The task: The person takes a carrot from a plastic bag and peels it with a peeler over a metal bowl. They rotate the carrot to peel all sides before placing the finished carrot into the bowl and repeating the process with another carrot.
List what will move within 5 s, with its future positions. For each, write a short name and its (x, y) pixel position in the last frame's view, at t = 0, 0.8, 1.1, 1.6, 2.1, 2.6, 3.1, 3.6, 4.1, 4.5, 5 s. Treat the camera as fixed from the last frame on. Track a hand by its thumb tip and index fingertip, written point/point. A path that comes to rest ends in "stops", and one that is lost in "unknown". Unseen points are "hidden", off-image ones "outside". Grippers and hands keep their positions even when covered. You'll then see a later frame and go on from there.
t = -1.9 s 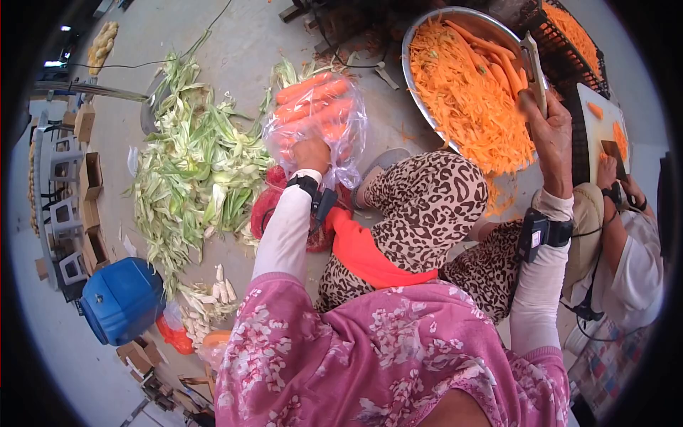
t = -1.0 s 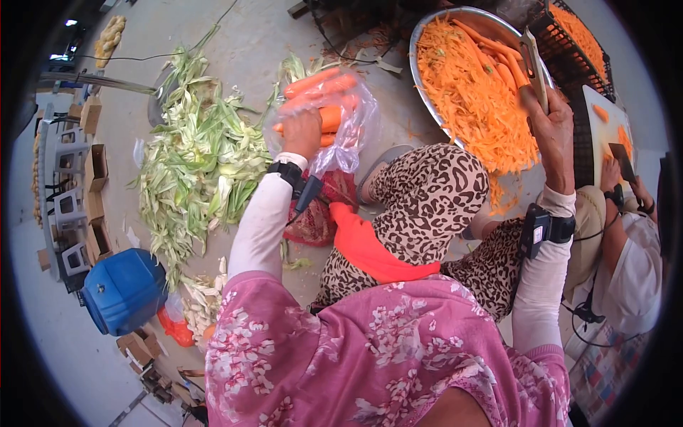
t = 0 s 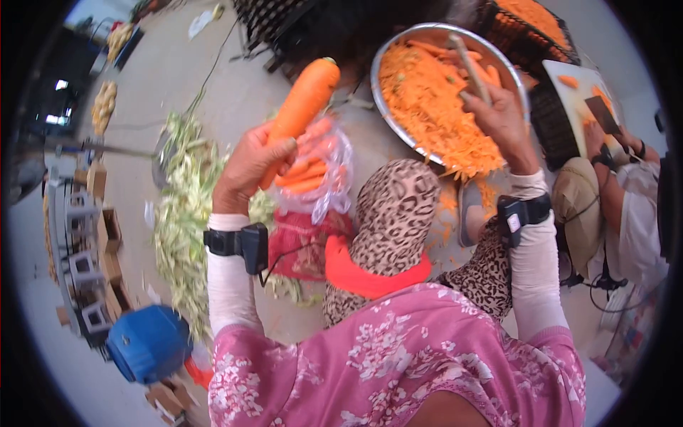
large carrot: (300, 114) (510, 110) (484, 98) (477, 100) (473, 105) (475, 107) (477, 110) (474, 109) (473, 112) (473, 102) (472, 111)
metal vegetable peeler: (471, 68) (559, 73) (537, 75) (517, 77) (511, 76) (510, 76) (509, 84) (504, 80) (500, 83) (520, 92) (509, 84)
left hand: (293, 139)/(300, 132) (511, 92)/(510, 112) (476, 71)/(493, 98) (470, 72)/(487, 94) (469, 73)/(484, 95) (494, 102)/(486, 99) (495, 114)/(487, 104) (492, 115)/(485, 104) (490, 120)/(485, 106) (487, 114)/(481, 100) (487, 116)/(481, 102)
right hand: (463, 96)/(461, 95) (557, 83)/(537, 88) (537, 92)/(526, 91) (527, 96)/(512, 101) (520, 101)/(514, 106) (522, 100)/(522, 96) (519, 109)/(523, 111) (515, 107)/(521, 110) (512, 107)/(518, 109) (525, 113)/(526, 115) (515, 108)/(520, 108)

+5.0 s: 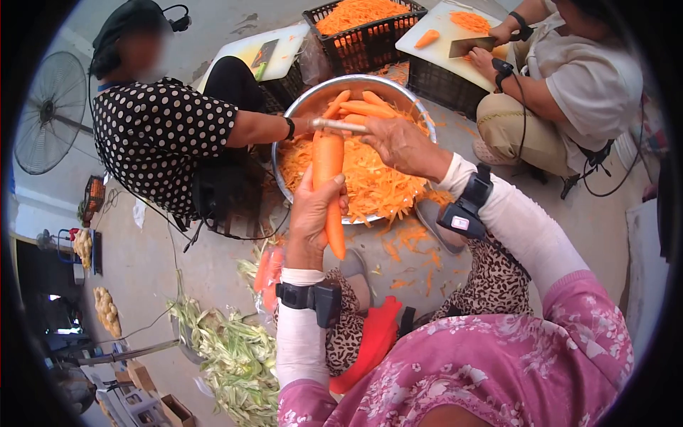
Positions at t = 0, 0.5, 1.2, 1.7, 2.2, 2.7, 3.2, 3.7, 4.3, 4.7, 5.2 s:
metal vegetable peeler: (341, 126) (344, 132) (358, 111) (372, 127) (325, 154) (360, 116) (330, 159) (364, 107) (358, 116) (338, 139) (330, 162)
left hand: (342, 177)/(335, 164) (358, 183)/(344, 162) (350, 177)/(340, 164) (354, 186)/(347, 163) (334, 176)/(328, 162) (342, 188)/(339, 163) (343, 176)/(334, 159) (347, 180)/(338, 158) (354, 184)/(341, 160) (348, 186)/(335, 161) (336, 174)/(331, 164)
right hand: (363, 141)/(370, 133) (369, 141)/(371, 136) (376, 127)/(374, 119) (391, 140)/(392, 134) (357, 163)/(358, 155) (381, 122)/(381, 120) (364, 166)/(367, 158) (384, 121)/(383, 118) (382, 129)/(387, 126) (364, 151)/(370, 146) (362, 169)/(367, 165)

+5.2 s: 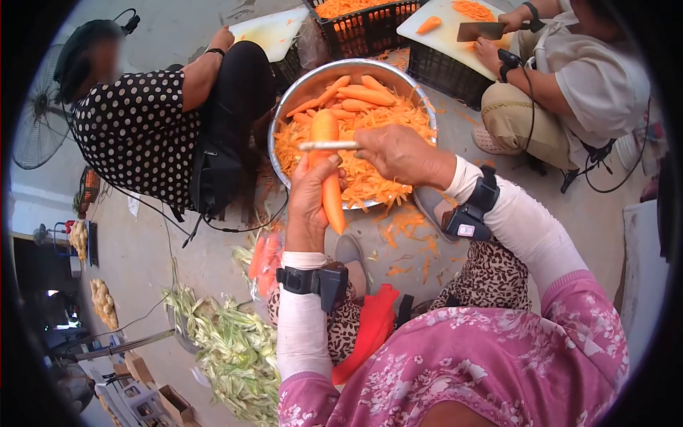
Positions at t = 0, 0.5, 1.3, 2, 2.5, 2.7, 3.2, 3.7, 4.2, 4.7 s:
large carrot: (328, 168) (332, 161) (333, 161) (356, 148) (365, 143) (364, 141) (357, 151) (332, 164) (328, 169) (322, 169)
metal vegetable peeler: (330, 145) (356, 91) (365, 97) (370, 81) (379, 75) (378, 73) (366, 81) (349, 87) (330, 129) (324, 133)
left hand: (336, 158)/(330, 148) (344, 160)/(334, 137) (337, 151)/(338, 138) (334, 136)/(318, 135) (332, 137)/(336, 139) (329, 134)/(334, 136) (335, 125)/(358, 127) (303, 141)/(335, 143) (295, 145)/(329, 142) (293, 145)/(324, 145)
right hand: (363, 154)/(368, 149) (381, 110)/(386, 110) (369, 116)/(375, 122) (365, 92)/(361, 100) (371, 91)/(371, 98) (370, 90)/(369, 99) (360, 101)/(356, 105) (363, 102)/(357, 109) (360, 138)/(369, 136) (356, 142)/(366, 136)

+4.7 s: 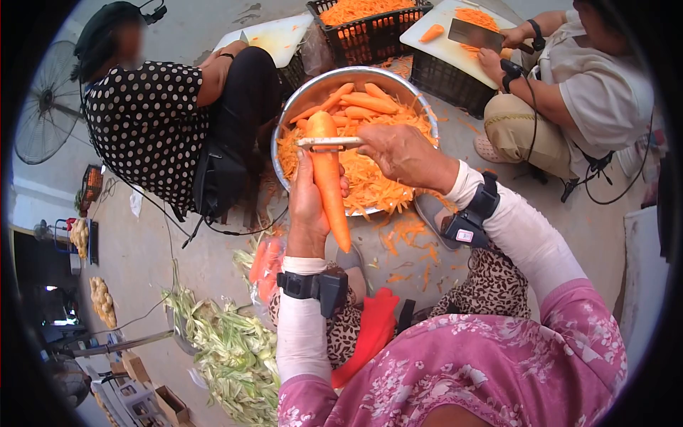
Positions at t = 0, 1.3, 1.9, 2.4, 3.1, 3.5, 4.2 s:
large carrot: (328, 177) (337, 177) (337, 176) (333, 176) (333, 177) (343, 178) (335, 184)
metal vegetable peeler: (331, 142) (333, 144) (350, 115) (336, 137) (338, 155) (370, 121) (335, 150)
left hand: (300, 153)/(331, 154) (353, 166)/(341, 157) (350, 163)/(342, 153) (349, 167)/(338, 152) (343, 163)/(339, 149) (358, 177)/(349, 154) (349, 176)/(341, 161)
right hand: (363, 152)/(372, 147) (371, 151)/(373, 147) (374, 130)/(378, 126) (369, 145)/(371, 140) (374, 162)/(374, 155) (393, 131)/(391, 126) (367, 155)/(369, 150)

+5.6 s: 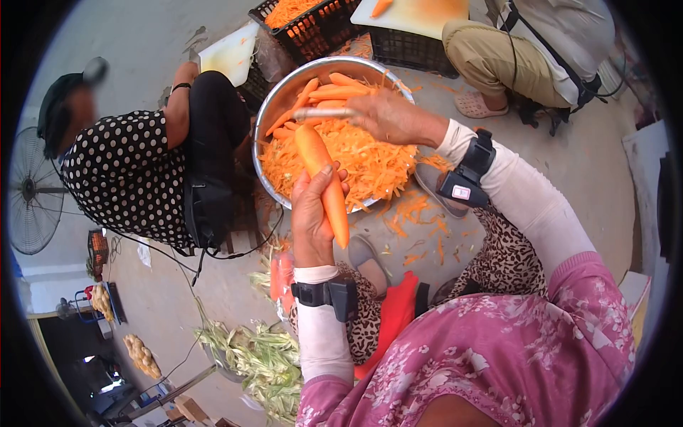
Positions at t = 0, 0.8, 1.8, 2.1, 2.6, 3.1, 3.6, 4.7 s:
metal vegetable peeler: (323, 113) (331, 102) (319, 119) (332, 102) (322, 111) (321, 153) (317, 141) (347, 98)
left hand: (327, 167)/(326, 159) (339, 167)/(323, 152) (329, 163)/(327, 150) (336, 167)/(326, 156) (331, 164)/(310, 153) (322, 163)/(321, 152) (337, 179)/(326, 166) (353, 181)/(335, 156)
right hand: (352, 121)/(353, 116) (356, 112)/(338, 103) (351, 127)/(355, 120) (369, 106)/(368, 103) (354, 130)/(356, 125) (354, 152)/(355, 144) (349, 141)/(353, 135) (377, 105)/(375, 103)

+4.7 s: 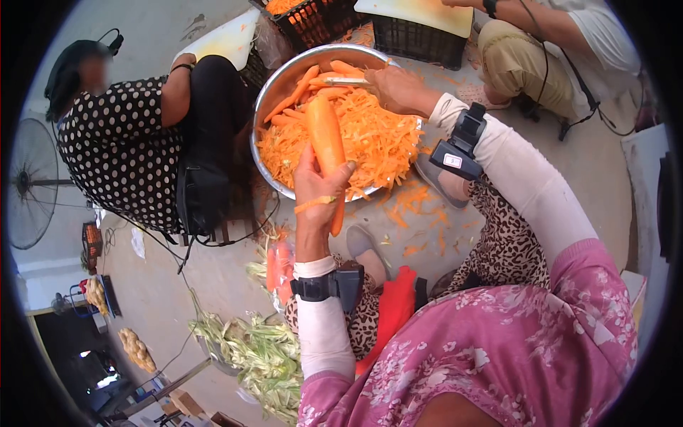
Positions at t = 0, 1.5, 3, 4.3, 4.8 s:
large carrot: (329, 158) (313, 152) (316, 162) (313, 160) (323, 154)
metal vegetable peeler: (348, 81) (327, 82) (317, 140) (315, 121) (352, 86)
left hand: (354, 166)/(335, 140) (325, 147)/(321, 140) (330, 156)/(327, 151) (336, 164)/(326, 156) (347, 167)/(336, 152)
right hand: (379, 89)/(377, 87) (351, 92)/(357, 76) (349, 144)/(357, 136) (345, 123)/(350, 119) (372, 99)/(382, 96)

